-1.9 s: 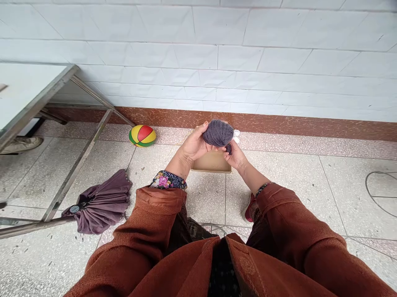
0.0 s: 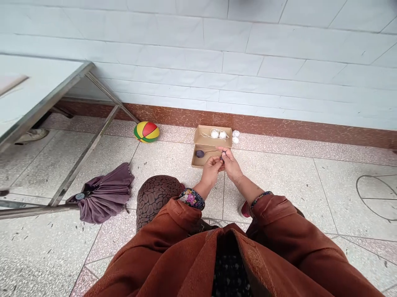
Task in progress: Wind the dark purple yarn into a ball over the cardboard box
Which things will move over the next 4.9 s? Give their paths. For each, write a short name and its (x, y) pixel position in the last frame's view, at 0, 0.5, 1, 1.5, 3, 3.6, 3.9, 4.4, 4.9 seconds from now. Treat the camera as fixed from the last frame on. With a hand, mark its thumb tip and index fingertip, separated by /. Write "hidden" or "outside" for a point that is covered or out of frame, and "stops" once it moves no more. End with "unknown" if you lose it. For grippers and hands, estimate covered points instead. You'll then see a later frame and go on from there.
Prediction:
small dark purple yarn bundle: (222, 158) (211, 181) (209, 190) (201, 191) (203, 173) (198, 137) (210, 140) (214, 134) (220, 137)
left hand: (225, 160)/(221, 159) (217, 187)/(216, 179) (210, 192)/(216, 183) (206, 193)/(210, 184) (208, 177)/(207, 167) (207, 139)/(203, 135) (212, 143)/(210, 138) (220, 138)/(214, 134) (222, 140)/(218, 136)
right hand: (221, 152)/(217, 149) (221, 179)/(215, 172) (214, 194)/(214, 194) (211, 200)/(212, 199) (208, 165)/(207, 168) (203, 142)/(202, 145) (214, 130)/(213, 135) (217, 146)/(215, 148) (221, 141)/(220, 145)

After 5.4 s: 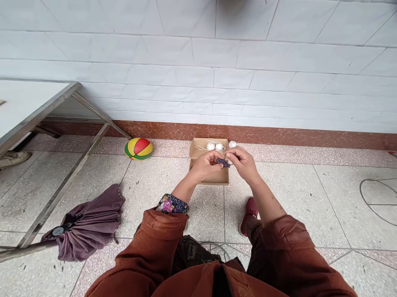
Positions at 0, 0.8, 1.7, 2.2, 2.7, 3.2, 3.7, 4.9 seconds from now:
small dark purple yarn bundle: (223, 163) (217, 160) (216, 158) (222, 159) (213, 153) (223, 164) (210, 159) (216, 163)
left hand: (226, 166)/(221, 161) (221, 164)/(216, 160) (220, 163)/(216, 159) (223, 162)/(219, 157) (213, 156)/(209, 152) (223, 167)/(219, 161) (210, 162)/(208, 159) (216, 166)/(212, 163)
right hand: (226, 153)/(224, 157) (222, 159)/(220, 162) (219, 161)/(218, 164) (223, 159)/(222, 160) (214, 167)/(213, 170) (223, 156)/(221, 160) (214, 164)/(213, 166) (219, 157)/(217, 161)

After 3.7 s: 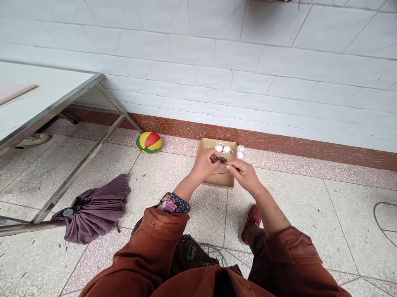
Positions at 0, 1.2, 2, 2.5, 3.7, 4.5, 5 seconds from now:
small dark purple yarn bundle: (221, 160) (227, 165) (220, 156) (235, 169) (230, 168) (223, 162) (232, 170)
left hand: (221, 163)/(219, 160) (226, 168)/(223, 165) (215, 160)/(215, 157) (232, 171)/(229, 167) (228, 170)/(226, 167) (218, 165)/(219, 162) (228, 171)/(225, 166)
right hand: (226, 166)/(224, 168) (231, 160)/(229, 163) (220, 170)/(216, 173) (232, 160)/(230, 165) (235, 157)/(234, 162) (232, 163)/(229, 165) (235, 158)/(233, 163)

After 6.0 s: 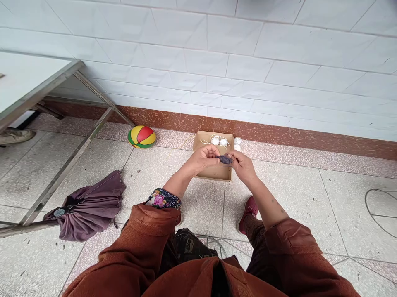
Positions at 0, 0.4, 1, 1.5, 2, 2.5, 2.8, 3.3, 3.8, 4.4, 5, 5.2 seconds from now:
small dark purple yarn bundle: (225, 159) (217, 150) (224, 162) (225, 156) (225, 155) (228, 160) (225, 157) (210, 147) (227, 167) (217, 159) (220, 154) (218, 154)
left hand: (222, 162)/(217, 156) (214, 153)/(210, 149) (221, 164)/(217, 158) (223, 160)/(222, 153) (226, 158)/(225, 154) (227, 163)/(231, 156) (226, 162)/(228, 155) (213, 151)/(212, 144) (228, 172)/(227, 165) (219, 165)/(217, 158) (222, 158)/(218, 153) (220, 158)/(216, 154)
right hand: (228, 155)/(224, 158) (218, 168)/(215, 170) (228, 156)/(225, 160) (223, 158)/(226, 168) (228, 158)/(226, 167) (227, 156)/(226, 161) (222, 161)/(222, 167) (221, 165)/(219, 172) unknown

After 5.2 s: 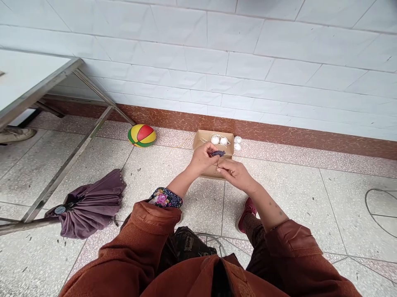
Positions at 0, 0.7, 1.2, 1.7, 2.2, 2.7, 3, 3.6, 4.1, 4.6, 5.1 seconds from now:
small dark purple yarn bundle: (218, 153) (224, 154) (216, 153) (230, 159) (220, 159) (229, 159) (218, 154) (230, 163) (222, 157) (228, 158) (223, 165)
left hand: (220, 158)/(216, 153) (224, 159)/(219, 153) (215, 158)/(216, 154) (230, 164)/(225, 157) (220, 163)/(219, 159) (227, 163)/(224, 156) (217, 158)/(216, 154) (229, 167)/(225, 157) (222, 162)/(220, 157) (225, 161)/(220, 156) (221, 169)/(220, 164)
right hand: (217, 169)/(218, 174) (219, 162)/(219, 167) (223, 164)/(220, 168) (227, 158)/(224, 161) (227, 160)/(224, 163) (224, 160)/(222, 162) (218, 166)/(214, 168) (232, 155)/(229, 157) (227, 162)/(223, 163) (224, 162)/(222, 164) (231, 158)/(229, 161)

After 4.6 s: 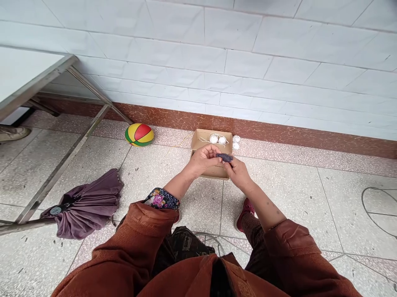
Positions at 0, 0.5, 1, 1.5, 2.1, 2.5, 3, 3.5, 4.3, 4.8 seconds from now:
small dark purple yarn bundle: (225, 158) (221, 165) (228, 160) (219, 162) (221, 154) (218, 161) (225, 161) (216, 155) (219, 153) (221, 161)
left hand: (223, 160)/(218, 155) (219, 168)/(218, 164) (225, 163)/(220, 157) (216, 166)/(216, 163) (219, 156)/(215, 153) (216, 163)/(216, 162) (222, 164)/(218, 158) (214, 158)/(212, 154) (216, 156)/(212, 153) (218, 164)/(216, 161)
right hand: (222, 162)/(219, 164) (228, 158)/(227, 161) (222, 162)/(220, 163) (223, 159)/(220, 162) (215, 164)/(214, 167) (221, 164)/(220, 167) (224, 157)/(222, 161) (217, 167)/(213, 168) (215, 166)/(211, 167) (227, 155)/(226, 159)

